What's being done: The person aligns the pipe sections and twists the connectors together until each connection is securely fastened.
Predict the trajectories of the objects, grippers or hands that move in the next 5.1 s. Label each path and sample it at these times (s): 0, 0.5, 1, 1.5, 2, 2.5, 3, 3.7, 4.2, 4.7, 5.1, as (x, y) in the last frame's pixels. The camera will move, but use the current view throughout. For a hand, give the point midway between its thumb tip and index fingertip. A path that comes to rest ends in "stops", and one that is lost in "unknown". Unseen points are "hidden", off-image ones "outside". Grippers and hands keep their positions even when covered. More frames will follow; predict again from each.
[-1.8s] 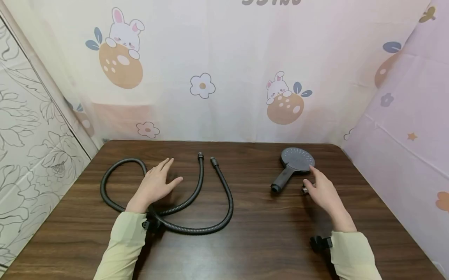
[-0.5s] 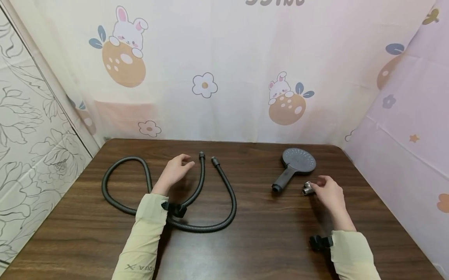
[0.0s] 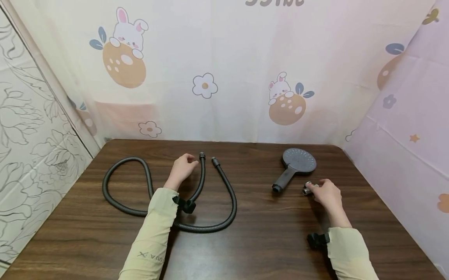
small chrome valve connector: (308, 188) (308, 188) (308, 188) (309, 188) (309, 189) (308, 187) (307, 186) (307, 185) (305, 183) (304, 181) (300, 179)
left hand: (202, 159) (204, 158) (207, 159) (209, 158) (208, 158) (209, 159) (207, 160) (210, 159) (211, 161) (212, 162) (214, 165)
right hand: (324, 183) (321, 188) (320, 190) (319, 190) (320, 190) (320, 188) (319, 188) (319, 186) (317, 183) (316, 182) (311, 180)

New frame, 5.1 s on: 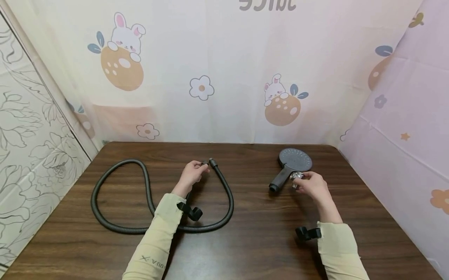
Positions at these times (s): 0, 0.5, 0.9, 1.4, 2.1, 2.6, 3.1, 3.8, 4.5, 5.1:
small chrome valve connector: (296, 178) (290, 176) (287, 173) (279, 169) (268, 167) (265, 167) (261, 167) (254, 165) (250, 163) (247, 163)
left hand: (212, 165) (217, 166) (219, 166) (223, 168) (229, 168) (230, 170) (233, 171) (237, 171) stops
right hand: (307, 179) (300, 176) (295, 173) (288, 166) (278, 165) (275, 165) (269, 165) (263, 163) (258, 162) (256, 161)

